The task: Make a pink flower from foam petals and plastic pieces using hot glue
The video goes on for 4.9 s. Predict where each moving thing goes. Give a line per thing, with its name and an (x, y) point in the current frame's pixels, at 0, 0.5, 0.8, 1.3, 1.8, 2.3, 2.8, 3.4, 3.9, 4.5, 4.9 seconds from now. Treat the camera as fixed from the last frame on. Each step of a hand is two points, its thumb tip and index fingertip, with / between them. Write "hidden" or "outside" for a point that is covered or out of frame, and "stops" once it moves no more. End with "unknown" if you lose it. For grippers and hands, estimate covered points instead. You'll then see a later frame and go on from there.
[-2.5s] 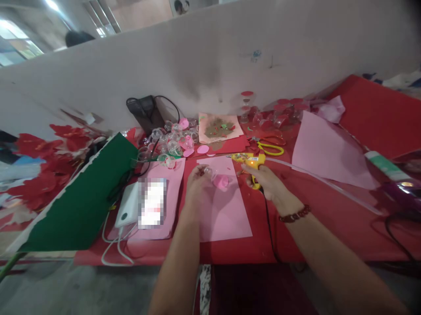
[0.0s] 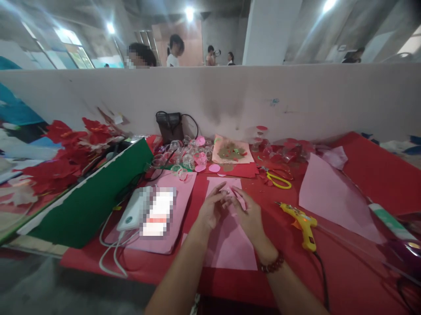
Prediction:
pink foam disc with clear plastic piece: (227, 192) (230, 193) (230, 195) (228, 194) (230, 196) (233, 198) (233, 197) (232, 198) (232, 196) (235, 197) (232, 193)
left hand: (227, 194)/(225, 184) (235, 201)/(229, 191) (237, 203)/(232, 191) (233, 199)/(228, 191) (233, 199)/(230, 190) (237, 203)/(234, 192) (238, 207)/(236, 193) (237, 207)/(233, 193) (236, 205)/(233, 192) (236, 203)/(234, 193) (231, 196)/(228, 187)
right hand: (233, 197)/(231, 186) (238, 195)/(234, 190) (239, 196)/(237, 193) (239, 196)/(236, 195) (239, 195)/(236, 197) (240, 195)/(238, 199) (241, 194)/(238, 198) (240, 195)/(238, 200) (242, 194)/(238, 198) stops

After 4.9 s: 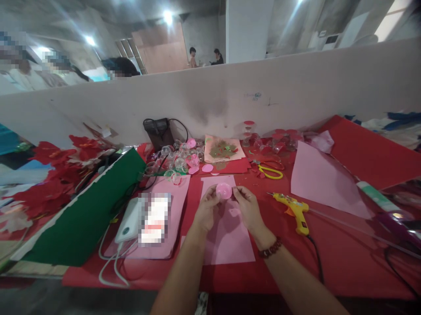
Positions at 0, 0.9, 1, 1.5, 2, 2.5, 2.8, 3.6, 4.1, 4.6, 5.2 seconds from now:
left hand: (222, 195)/(220, 186) (215, 189)/(218, 184) (216, 190)/(217, 182) (218, 192)/(218, 193) (226, 197)/(226, 192) (227, 198)/(224, 189) (219, 194)/(218, 186) (221, 194)/(219, 187) (218, 192)/(220, 185) (219, 194)/(218, 181) (221, 193)/(222, 186)
right hand: (234, 190)/(232, 194) (228, 194)/(224, 190) (227, 195)/(224, 191) (232, 193)/(228, 195) (233, 193)/(230, 196) (231, 192)/(230, 192) (228, 194)/(228, 193) (230, 193)/(229, 192) (231, 195)/(225, 194) (226, 196)/(228, 184) (227, 195)/(225, 189)

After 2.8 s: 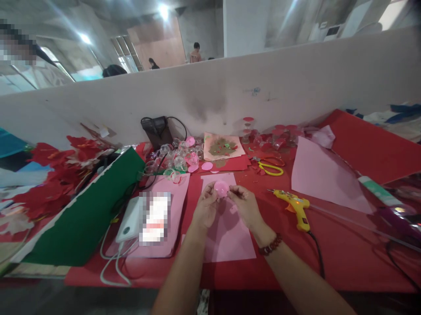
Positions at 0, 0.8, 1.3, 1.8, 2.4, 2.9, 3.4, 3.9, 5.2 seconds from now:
right hand: (228, 192)/(227, 190) (229, 191)/(228, 190) (230, 193)/(225, 192) (225, 193)/(227, 182) (226, 193)/(224, 186) (229, 192)/(223, 190) (229, 190)/(224, 190) (229, 191)/(226, 184) (233, 188)/(231, 189)

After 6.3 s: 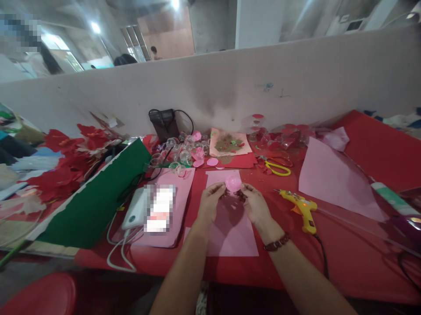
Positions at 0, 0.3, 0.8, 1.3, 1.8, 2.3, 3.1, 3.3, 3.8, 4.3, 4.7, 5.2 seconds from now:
left hand: (226, 186)/(227, 185) (224, 188)/(226, 187) (227, 188)/(224, 178) (229, 191)/(225, 181) (229, 192)/(225, 181) (230, 193)/(226, 181) (225, 187)/(225, 179) (226, 188)/(224, 179) (228, 191)/(226, 182) stops
right hand: (239, 185)/(238, 187) (237, 186)/(234, 188) (237, 186)/(233, 186) (236, 189)/(232, 187) (235, 191)/(232, 191) (237, 190)/(234, 189) (249, 182)/(246, 182) (245, 182)/(239, 185) (236, 190)/(232, 190) (238, 190)/(234, 187) (236, 190)/(233, 189) (234, 191)/(232, 190)

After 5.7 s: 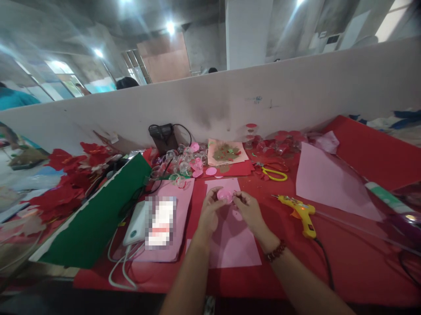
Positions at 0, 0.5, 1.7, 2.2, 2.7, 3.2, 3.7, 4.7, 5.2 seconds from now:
left hand: (227, 201)/(222, 189) (228, 202)/(225, 190) (222, 197)/(218, 187) (224, 199)/(218, 189) (230, 203)/(226, 191) (226, 196)/(223, 190) (208, 184)/(212, 183) (222, 196)/(222, 187) (225, 198)/(219, 186)

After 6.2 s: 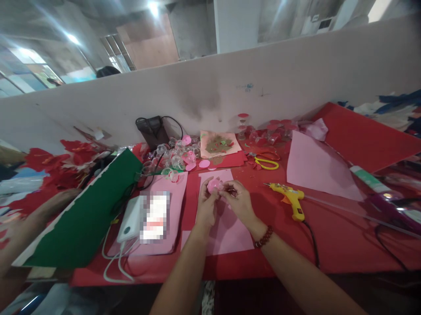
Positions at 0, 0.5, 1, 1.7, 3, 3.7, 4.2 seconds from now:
pink foam disc with clear plastic piece: (215, 186) (217, 187) (217, 188) (217, 186) (218, 187) (225, 186) (225, 187)
left hand: (217, 188)/(212, 179) (219, 190)/(214, 180) (219, 190)/(213, 180) (217, 188)/(213, 179) (211, 187)/(213, 180) (219, 191)/(219, 184) (221, 191)/(224, 187)
right hand: (222, 191)/(223, 188) (224, 192)/(223, 190) (224, 192)/(223, 191) (224, 191)/(221, 189) (220, 194)/(217, 180) stops

